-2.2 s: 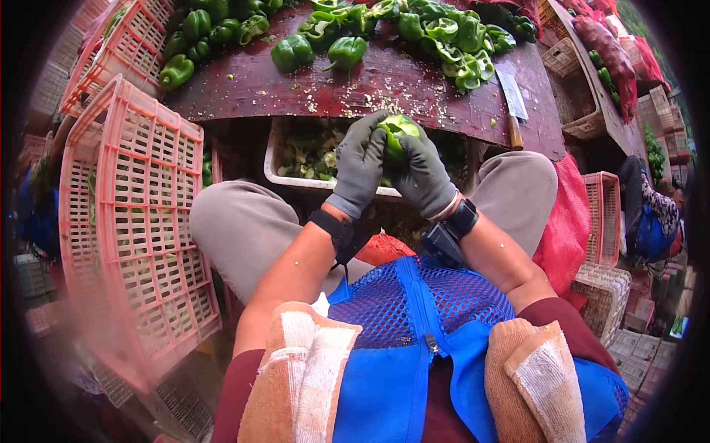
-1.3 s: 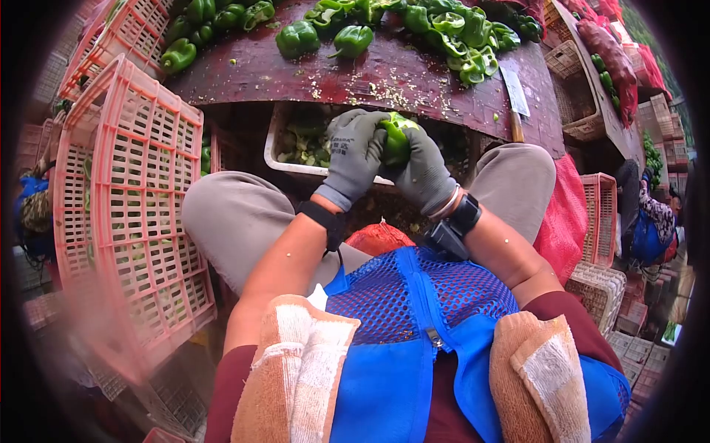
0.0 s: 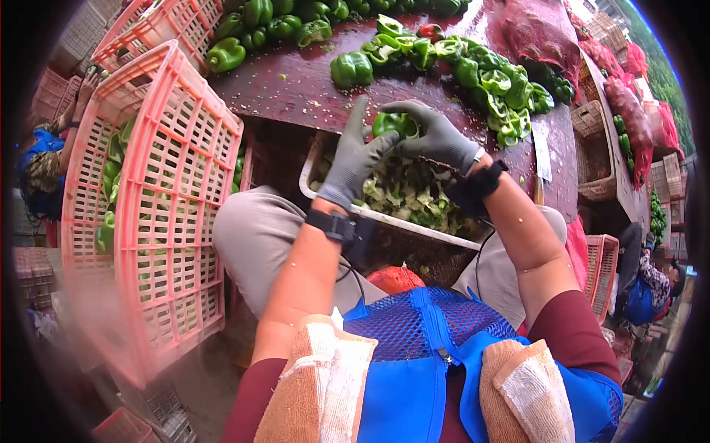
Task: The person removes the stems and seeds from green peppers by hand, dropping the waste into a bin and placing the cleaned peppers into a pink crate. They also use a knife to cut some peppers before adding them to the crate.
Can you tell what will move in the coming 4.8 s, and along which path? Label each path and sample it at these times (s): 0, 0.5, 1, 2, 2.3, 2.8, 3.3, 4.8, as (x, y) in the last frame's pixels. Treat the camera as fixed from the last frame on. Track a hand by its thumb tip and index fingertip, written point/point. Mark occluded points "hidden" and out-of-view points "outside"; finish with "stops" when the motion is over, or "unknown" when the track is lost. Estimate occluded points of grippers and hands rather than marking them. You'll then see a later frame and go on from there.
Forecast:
green pepper with stem: (394, 125) (388, 166) (388, 163) (413, 186) (423, 191) (31, 163) hidden hidden
bunch of cut green peppers: hidden hidden hidden hidden hidden (515, 125) (481, 134) (173, 119)
left hand: (394, 135)/(371, 104) (369, 139)/(378, 133) (386, 141)/(375, 126) (425, 190)/(411, 160) (424, 209)/(419, 159) (52, 169)/(35, 137) (437, 161)/(418, 139) (143, 143)/(152, 109)
right hand: (393, 145)/(386, 105) (411, 180)/(404, 167) (395, 194)/(397, 165) (424, 170)/(424, 151) (444, 161)/(434, 163) (498, 122)/(517, 108) (491, 138)/(495, 127) (443, 104)/(445, 83)

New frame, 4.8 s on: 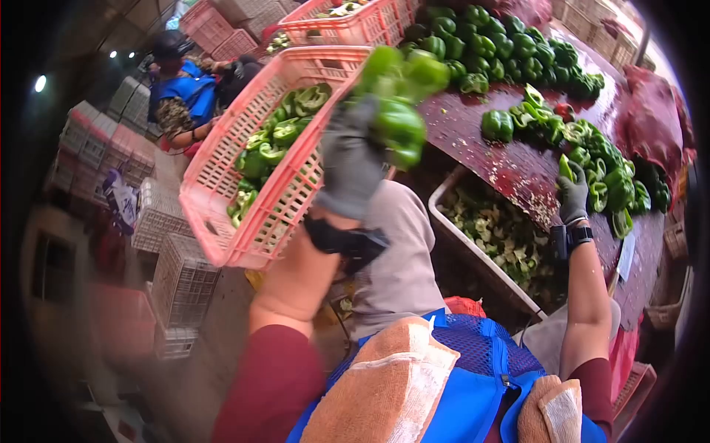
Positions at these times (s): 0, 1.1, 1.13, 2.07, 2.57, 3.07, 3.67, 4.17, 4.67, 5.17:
bunch of green pepper halves: hidden (574, 196) (568, 198) (565, 192) (468, 112) hidden hidden hidden hidden hidden
hollow green pepper half: (621, 223) (621, 223) (621, 223) (621, 223) (621, 223) (601, 199) (572, 238) (598, 217) (599, 216) (574, 221)
split green pepper piece: hidden (579, 162) (579, 162) (579, 162) (579, 162) (579, 162) (579, 162) (579, 162) (587, 184) (570, 223)
left hand: (368, 102)/(378, 87) (549, 198)/(546, 196) (549, 193)/(549, 199) (559, 182)/(571, 187) (475, 130)/(470, 104) (301, 105)/(306, 78) (565, 237)/(572, 232) (568, 187)/(572, 166) (588, 179)/(589, 168) (574, 214)/(578, 205)
right hand: (559, 176)/(565, 159) (569, 205)/(575, 190) (562, 209)/(570, 190) (563, 211)/(575, 192) (615, 204)/(626, 191) (606, 197)/(608, 191) (580, 248)/(572, 225) (606, 221)/(605, 204) (610, 206)/(606, 202) (579, 224)/(578, 203)

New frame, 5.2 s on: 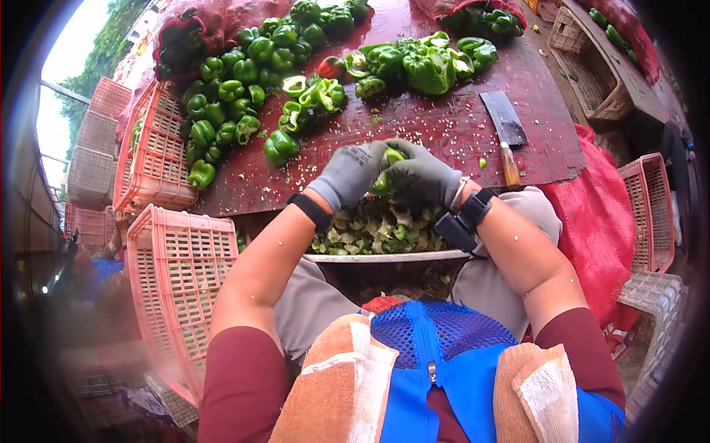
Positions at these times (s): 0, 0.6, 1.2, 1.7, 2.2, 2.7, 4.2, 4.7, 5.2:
hollow green pepper half: (390, 168) (393, 157) (428, 126) (416, 126) (394, 178) (378, 187) (125, 291) hidden hidden
split green pepper piece: (384, 177) (381, 158) (413, 133) (406, 133) (389, 187) (375, 198) (124, 297) hidden hidden
small green pepper piece: (369, 86) (369, 86) (369, 86) (373, 82) (391, 149) (361, 160) hidden hidden hidden
left hand: (381, 164)/(379, 152) (365, 120)/(371, 124) (379, 124)/(383, 122) (374, 91)/(365, 74) (387, 158)/(394, 147) (366, 170)/(361, 174) (273, 208)/(275, 194) (296, 220)/(293, 203) (269, 196)/(250, 176)
right hand: (387, 174)/(378, 151) (399, 157)/(390, 135) (439, 124)/(430, 103) (428, 124)/(419, 109) (408, 171)/(389, 158) (389, 173)/(370, 161) (131, 282)/(118, 270) (281, 165)/(263, 148) (270, 139)/(261, 152)

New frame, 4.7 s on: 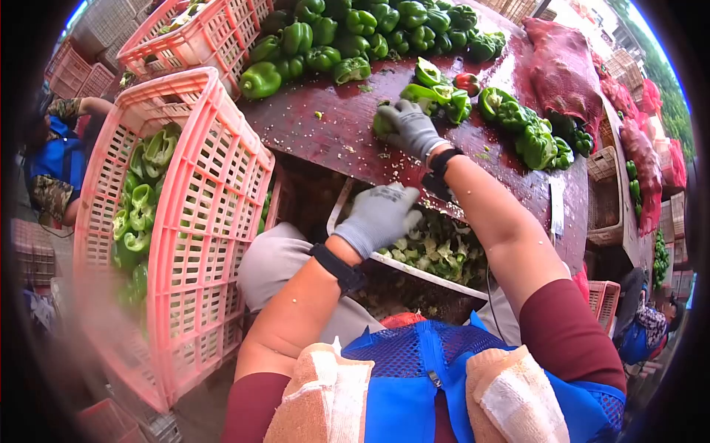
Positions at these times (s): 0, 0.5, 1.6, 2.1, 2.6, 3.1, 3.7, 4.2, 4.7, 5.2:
dark green pepper: (385, 122) (441, 141) hidden hidden hidden hidden hidden hidden hidden hidden
green pepper half: (422, 97) (422, 97) (424, 148) (441, 170) (439, 164) (237, 55) hidden hidden hidden hidden
green pepper half: hidden (461, 108) (461, 108) (461, 108) (461, 108) (461, 108) (456, 128) (430, 157) (442, 185) (452, 190)
left hand: (416, 213)/(412, 191) (415, 174)/(406, 138) (417, 177)/(409, 139) (428, 194)/(432, 171) (429, 182)/(425, 161) (417, 214)/(418, 194) (437, 188)/(429, 172) (438, 180)/(436, 165) (429, 208)/(430, 188) (438, 209)/(438, 187)
right hand: (387, 136)/(380, 107) (462, 123)/(436, 123) (454, 144)/(438, 126) (428, 177)/(426, 150) (431, 148)/(424, 155) (297, 137)/(326, 35) (457, 131)/(464, 114) (449, 172)/(446, 147) (431, 192)/(427, 167) (444, 166)/(444, 169)

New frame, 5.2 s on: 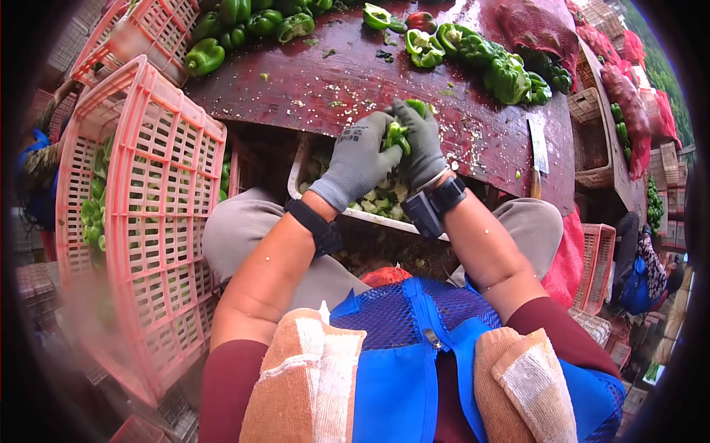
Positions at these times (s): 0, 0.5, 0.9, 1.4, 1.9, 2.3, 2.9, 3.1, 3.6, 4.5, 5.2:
green pepper half: (406, 124) (367, 114) (66, 166) hidden hidden hidden hidden hidden hidden hidden hidden
green pepper half: (423, 48) (423, 48) (423, 48) (416, 51) (390, 96) (396, 107) (385, 115) (389, 108) (376, 46) hidden hidden
small green pepper half: (377, 17) (377, 17) (377, 17) (377, 17) (377, 17) (377, 17) (377, 17) (377, 17) (377, 17) (370, 24) (388, 107)
left hand: (393, 148)/(390, 124) (340, 109)/(338, 101) (394, 146)/(393, 121) (407, 159)/(406, 134) (386, 108)/(385, 89) (383, 127)/(385, 101) (379, 127)/(383, 96) (382, 112)/(382, 105) (351, 101)/(361, 101) (390, 132)/(383, 108) (393, 145)/(381, 124)
right hand: (397, 102)/(397, 105) (353, 108)/(359, 88) (166, 98)/(156, 33) (418, 57)/(417, 39) (407, 97)/(391, 82) (374, 107)/(380, 90) (395, 88)/(385, 97) (396, 94)/(386, 100) (390, 24)/(380, 16) (375, 38)/(379, 30) (375, 111)/(375, 95)

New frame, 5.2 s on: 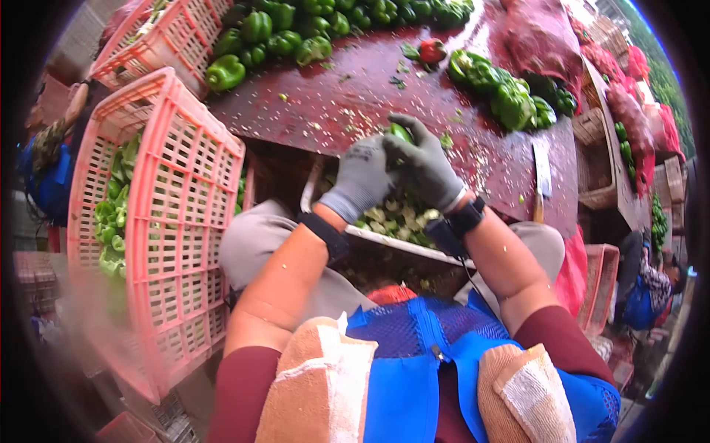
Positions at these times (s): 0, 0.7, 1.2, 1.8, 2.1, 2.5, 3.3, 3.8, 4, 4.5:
small green pepper half: (399, 135) (365, 137) hidden hidden hidden hidden hidden hidden hidden hidden
broken green pepper: (313, 50) (313, 50) (304, 52) (371, 101) (397, 138) (411, 141) (356, 46) hidden hidden hidden
large light green pepper: (513, 105) (513, 105) (513, 105) (513, 105) (513, 105) (513, 105) (513, 105) (513, 105) (504, 107) (500, 114)
left hand: (403, 170)/(392, 150) (382, 167)/(385, 171) (395, 168)/(392, 144) (374, 124)/(351, 87) (397, 155)/(387, 120) (408, 175)/(406, 155) (384, 136)/(378, 133) (425, 189)/(425, 163) (430, 191)/(434, 167) (432, 164)/(428, 135)
right hand: (388, 139)/(388, 123) (368, 118)/(362, 104) (291, 41)/(285, 19) (358, 83)/(352, 84) (394, 115)/(387, 111) (398, 149)/(395, 123) (357, 34)/(364, 15) (492, 84)/(515, 67) (497, 114)/(506, 98) (464, 115)/(462, 97)

